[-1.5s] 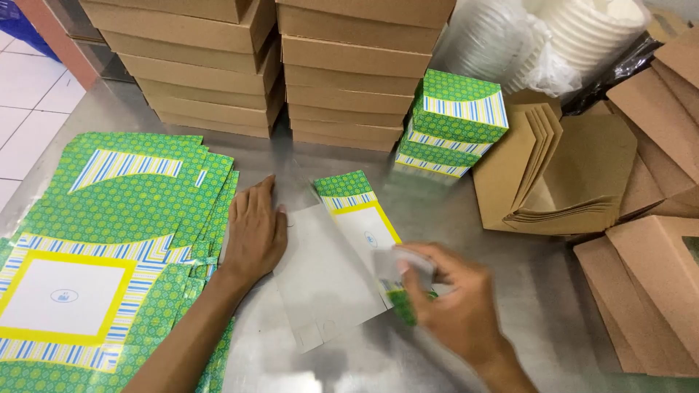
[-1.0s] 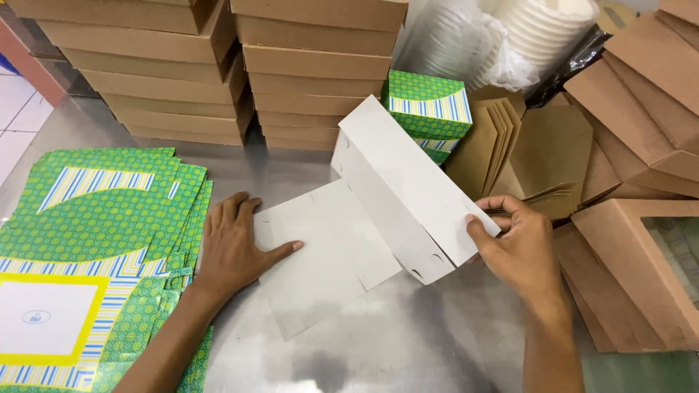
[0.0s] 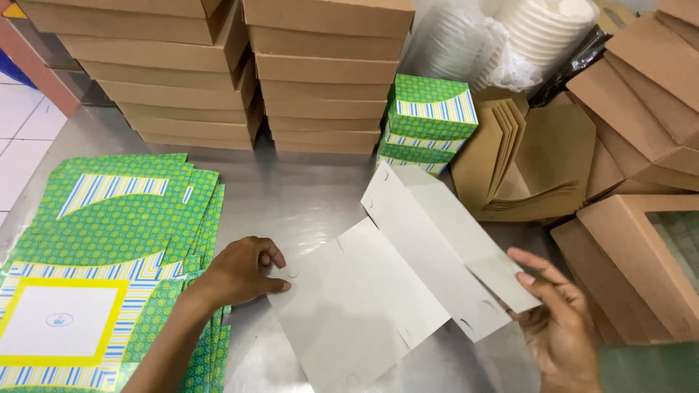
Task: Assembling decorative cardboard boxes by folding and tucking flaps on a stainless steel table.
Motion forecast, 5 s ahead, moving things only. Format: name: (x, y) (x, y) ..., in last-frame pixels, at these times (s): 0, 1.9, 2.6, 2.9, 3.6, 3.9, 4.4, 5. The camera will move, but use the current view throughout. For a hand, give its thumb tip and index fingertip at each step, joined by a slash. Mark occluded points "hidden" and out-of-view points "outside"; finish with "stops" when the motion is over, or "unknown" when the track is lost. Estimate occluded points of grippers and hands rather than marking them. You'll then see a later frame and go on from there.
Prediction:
green patterned cardboard box blank with white inside: (388, 278) (351, 300) (349, 296) (368, 293) (381, 295) stops
left hand: (287, 289)/(281, 271) (280, 257)/(266, 226) (263, 194)/(291, 222) (308, 231)/(327, 240) (337, 268)/(340, 256) (337, 270)/(339, 257) (330, 258)/(321, 224) (337, 319)/(325, 222)

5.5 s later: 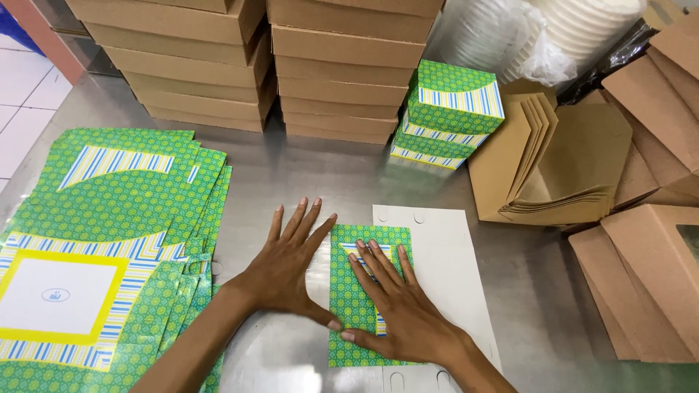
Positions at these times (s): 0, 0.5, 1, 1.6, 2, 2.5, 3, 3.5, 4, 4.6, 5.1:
left hand: (338, 331)/(337, 215) (331, 246)/(328, 209) (338, 269)/(326, 207) (344, 336)/(327, 215) (353, 299)/(332, 213) (330, 241)/(316, 194) (342, 288)/(326, 208) (345, 335)/(329, 215) (330, 245)/(323, 206) (341, 321)/(331, 217) (339, 335)/(334, 220)
right hand: (340, 337)/(348, 255) (340, 337)/(347, 255) (341, 336)/(347, 255) (354, 305)/(346, 257) stops

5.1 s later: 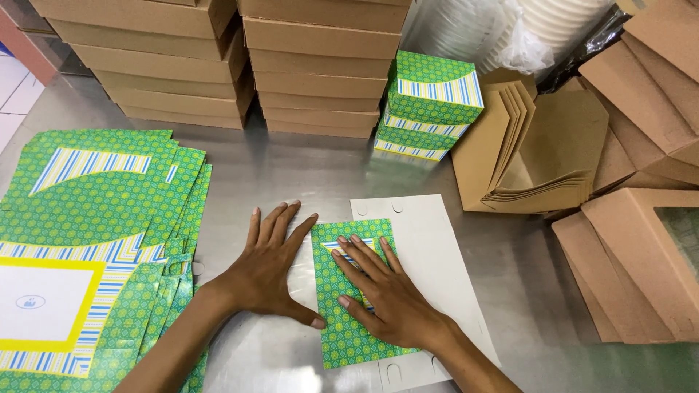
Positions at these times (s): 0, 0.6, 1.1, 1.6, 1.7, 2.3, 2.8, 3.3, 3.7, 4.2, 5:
green patterned cardboard box blank with white inside: (377, 290) (379, 291) (379, 292) (377, 295) (376, 296) (370, 303) (344, 304) (340, 300) (311, 305) (317, 268) (363, 282)
left hand: (325, 331)/(317, 215) (327, 328)/(322, 223) (338, 295)/(321, 223) (335, 307)/(323, 229) (335, 308)/(322, 232) (325, 248)/(320, 234) (308, 227)/(308, 218) (267, 198)/(308, 201) (257, 189)/(322, 203) (236, 171)/(278, 205) (354, 315)/(361, 257)
right hand: (339, 300)/(331, 253) (394, 247)/(398, 227) (389, 262)/(393, 241) (385, 264)/(390, 241) (383, 265)/(387, 241) (382, 263)/(383, 242) (372, 276)/(379, 274) (371, 272)/(384, 210) (327, 287)/(314, 227) (476, 245)/(474, 210) (453, 244)/(442, 230)

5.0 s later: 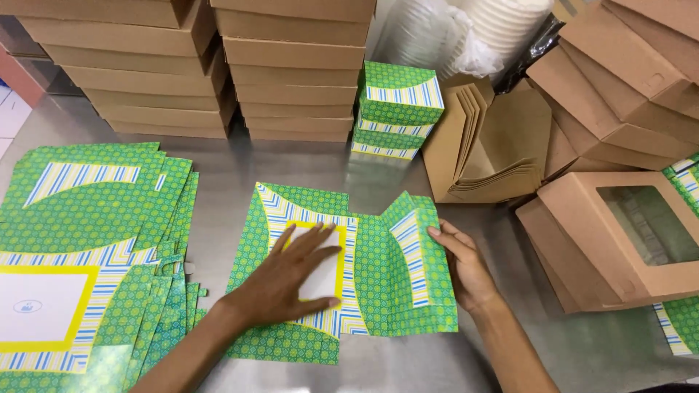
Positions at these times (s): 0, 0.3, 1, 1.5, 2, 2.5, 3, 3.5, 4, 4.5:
green patterned cardboard box blank with white inside: (344, 271) (316, 272) stops
left hand: (337, 301)/(342, 248) (340, 283)/(338, 229) (342, 305)/(349, 250) (350, 310)/(351, 248) stops
right hand: (423, 231)/(415, 220) (396, 226)/(377, 230) (382, 240)/(376, 215) (380, 284)/(378, 208) (376, 271)/(385, 202) (385, 242)/(384, 203) (384, 285)/(386, 203) (374, 260)/(387, 195) (383, 238)/(391, 192) (381, 278)/(392, 196)

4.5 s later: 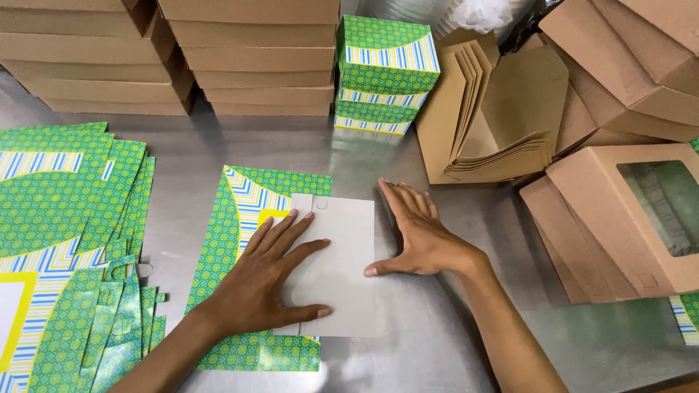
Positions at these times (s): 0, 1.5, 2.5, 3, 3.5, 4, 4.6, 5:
green patterned cardboard box blank with white inside: (297, 269) (297, 268) (282, 243) (293, 209) (300, 212) (291, 227) (290, 227) (292, 220)
left hand: (328, 313)/(330, 242) (319, 284)/(295, 207) (208, 250)/(237, 229) (160, 175)/(183, 158) (188, 186)/(194, 179) (258, 234)/(263, 199) (321, 327)/(316, 233) (325, 324)/(329, 242)
right hand: (366, 274)/(380, 179) (370, 222)/(372, 206) (377, 221)/(364, 200) (412, 187)/(418, 175) (399, 199)/(404, 178) (396, 210)/(405, 167) (426, 281)/(395, 261) (423, 267)/(402, 262)

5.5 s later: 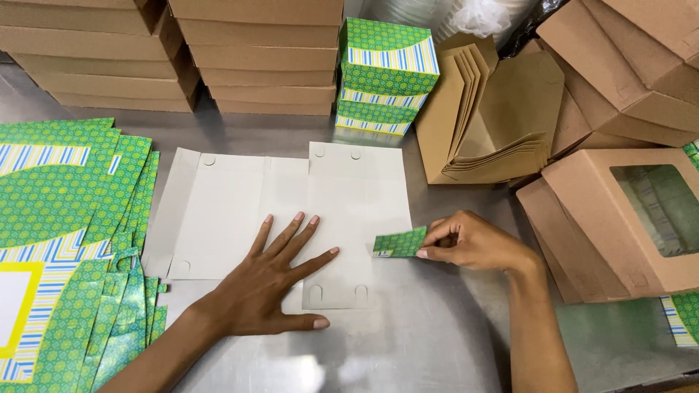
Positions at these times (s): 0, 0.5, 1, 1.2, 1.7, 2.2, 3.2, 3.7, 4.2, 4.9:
green patterned cardboard box blank with white inside: (293, 221) (287, 222) (275, 218) (274, 216) (270, 206) (270, 197) stops
left hand: (327, 322)/(340, 250) (329, 290)/(321, 224) (313, 255)/(327, 240) (311, 253)/(324, 236) (334, 233)/(342, 223) (337, 236)/(349, 225) (335, 240)/(346, 233) (335, 238)/(348, 231) stops
right hand: (419, 257)/(426, 264) (380, 249)/(374, 245) (345, 310)/(371, 282) (354, 313)/(364, 283) (367, 263)/(365, 263) (356, 253)/(356, 259) (360, 244)/(358, 250) (359, 241)/(355, 246) (352, 243)/(352, 242) (357, 242)/(352, 239)

